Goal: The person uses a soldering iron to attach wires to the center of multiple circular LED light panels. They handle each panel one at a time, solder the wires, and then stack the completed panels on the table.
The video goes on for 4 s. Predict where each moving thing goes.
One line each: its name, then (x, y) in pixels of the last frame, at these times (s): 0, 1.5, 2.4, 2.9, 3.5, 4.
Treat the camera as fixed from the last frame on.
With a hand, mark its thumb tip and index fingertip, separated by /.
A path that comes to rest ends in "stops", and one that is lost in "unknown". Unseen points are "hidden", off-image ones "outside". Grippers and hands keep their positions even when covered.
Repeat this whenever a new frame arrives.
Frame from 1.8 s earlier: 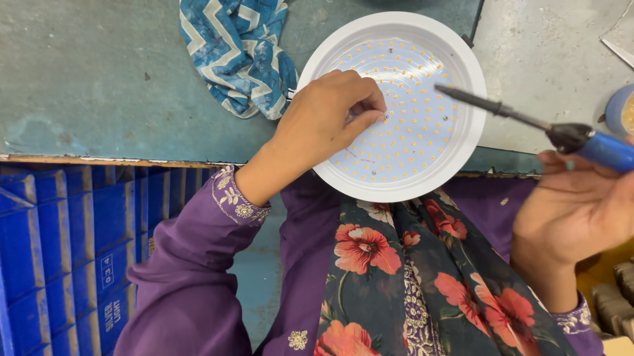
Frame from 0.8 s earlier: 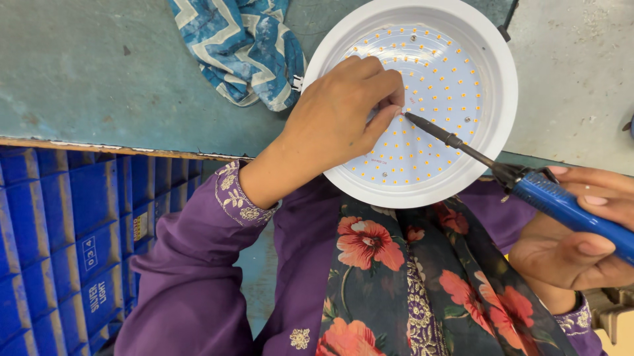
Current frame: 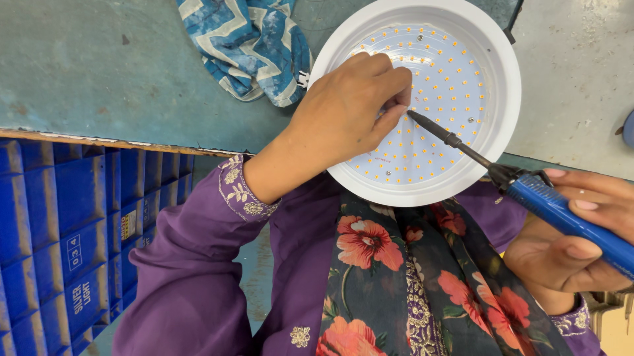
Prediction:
blue soldering iron: (517, 183) outside (612, 138) (631, 161) outside outside
round white LED panel: (414, 102) (424, 133) outside hidden hidden hidden
round white LED panel: hidden outside outside outside outside (441, 24)
blue and white zigzag cloth: (248, 47) (248, 47) (248, 47) (248, 47) (248, 47) outside
left hand: (401, 109)/(397, 99) (385, 222)/(413, 181) outside unknown
right hand: (589, 244)/(590, 204) outside outside/(615, 178) outside outside outside

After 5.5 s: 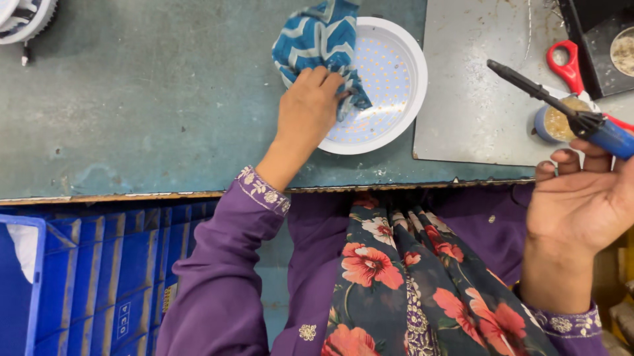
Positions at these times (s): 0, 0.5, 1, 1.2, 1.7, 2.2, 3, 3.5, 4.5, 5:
blue soldering iron: (584, 124) (563, 115) (554, 114) (550, 114) (503, 87) (453, 77) (457, 71) (461, 68) (467, 109) (468, 116)
round white LED panel: (365, 86) (365, 86) (365, 86) (365, 86) (365, 86) (359, 95) (358, 101) (363, 99) (385, 140) (384, 141)
blue and white zigzag cloth: (320, 51) (286, 54) (317, 61) (320, 55) (198, 77) stops
left hand: (347, 94)/(339, 81) (285, 63)/(282, 55) (338, 102)/(330, 98) (329, 89)/(318, 85) (310, 118)/(299, 91) (330, 104)/(328, 100) (334, 113)/(334, 104) (342, 107)/(336, 103) (368, 142)/(366, 138) (372, 140)/(366, 132)
right hand: outside/(600, 156) (627, 156)/(576, 144) (619, 148)/(565, 141) (614, 150)/(563, 142) (547, 127)/(512, 106) (501, 105)/(472, 88) (504, 98)/(470, 87) (508, 93)/(474, 84) (522, 123)/(484, 115) (522, 134)/(485, 128)

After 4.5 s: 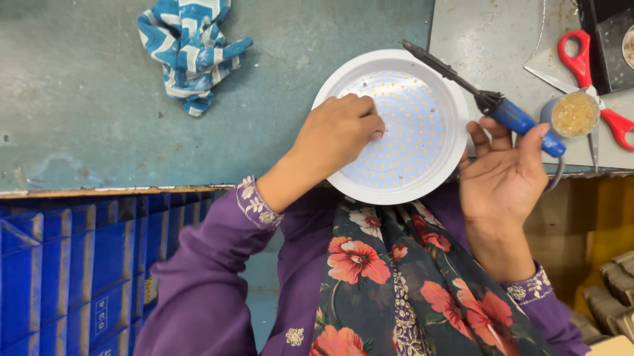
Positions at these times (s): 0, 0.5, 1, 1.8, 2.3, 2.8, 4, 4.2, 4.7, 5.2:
blue soldering iron: (491, 105) (488, 112) (523, 114) (523, 177) (478, 183) (468, 180) (464, 190) (465, 186) (460, 188) (456, 186)
round white LED panel: (389, 127) (387, 124) (385, 130) (383, 130) (380, 133) (378, 134) (376, 135) stops
left hand: (379, 132)/(377, 128) (384, 131)/(378, 121) (377, 139)/(377, 131) (368, 147)/(372, 137) (366, 150)/(373, 141) (365, 148)/(370, 139) (363, 150)/(367, 140) stops
right hand: (551, 128)/(508, 114) (545, 138)/(505, 127) (578, 153)/(530, 144) (604, 219)/(568, 189) (545, 218)/(537, 190) (527, 213)/(526, 189) (511, 218)/(514, 192) (513, 221)/(518, 195) (506, 220)/(508, 190) (504, 219)/(506, 190)

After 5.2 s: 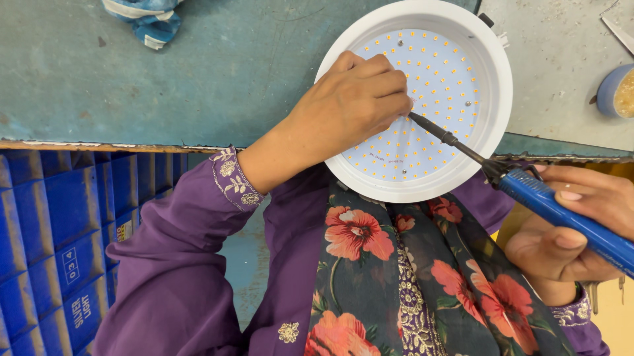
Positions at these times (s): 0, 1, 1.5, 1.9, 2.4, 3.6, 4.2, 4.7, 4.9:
blue soldering iron: (511, 181) (560, 128) outside outside outside outside (620, 80) (617, 103) (626, 101)
round white LED panel: (413, 101) (419, 102) (432, 86) (428, 81) (432, 85) (420, 65) (407, 76) (404, 72) (406, 67)
left hand: (395, 114)/(403, 107) (403, 116)/(406, 108) (397, 129)/(422, 85) (423, 94)/(412, 77) (426, 86)/(416, 73) (469, 145)/(462, 123) (395, 82)/(382, 71) (397, 82)/(399, 71) (393, 78)/(397, 67)
right hand: (574, 238)/(574, 196) (633, 181)/(589, 148) outside outside outside outside outside/(617, 115) outside/(632, 137) outside/(619, 146)

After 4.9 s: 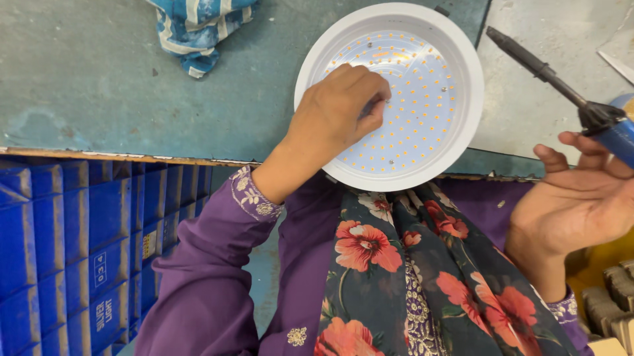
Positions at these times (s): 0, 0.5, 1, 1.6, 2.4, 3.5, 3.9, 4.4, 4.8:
blue soldering iron: (598, 121) (587, 119) (507, 140) (505, 133) (490, 127) (531, 136) (576, 71) (552, 53) (571, 155)
round white LED panel: (388, 97) (387, 93) (384, 86) (389, 89) (387, 89) (387, 94) (385, 90) (216, 8) outside
left hand: (379, 106)/(380, 97) (373, 109)/(376, 98) (367, 107)/(373, 95) (369, 109)/(374, 99) (364, 115)/(373, 96) (371, 114)/(375, 100) (375, 142)/(381, 106) (235, 124)/(239, 113) unknown
right hand: outside/(599, 162) (632, 203)/(596, 160) (604, 206)/(584, 157) (599, 187)/(560, 139) (598, 193)/(545, 135) (619, 211)/(569, 157) outside/(624, 194) (607, 174)/(581, 149) (604, 195)/(582, 170)

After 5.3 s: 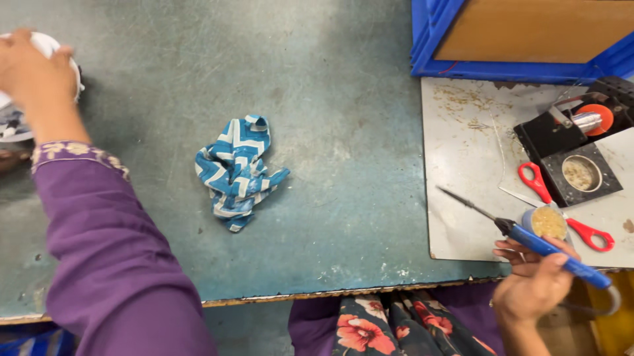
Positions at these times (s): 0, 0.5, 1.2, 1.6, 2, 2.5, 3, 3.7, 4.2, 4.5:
blue soldering iron: (515, 231) (507, 220) outside outside outside outside outside stops
round white LED panel: (38, 64) (11, 42) hidden hidden hidden hidden hidden hidden hidden hidden
left hand: (75, 52)/(38, 37) (352, 44)/(350, 15) (327, 232)/(317, 214) (336, 237)/(329, 221) (342, 244)/(337, 228) (345, 246)/(340, 233) (307, 232)/(299, 206) (290, 207)/(289, 202) (297, 135)/(295, 133) outside
right hand: (561, 256)/(546, 244) (496, 258)/(515, 245) outside outside outside outside (462, 214)/(483, 184) (396, 217)/(399, 190) (421, 175)/(430, 156) outside

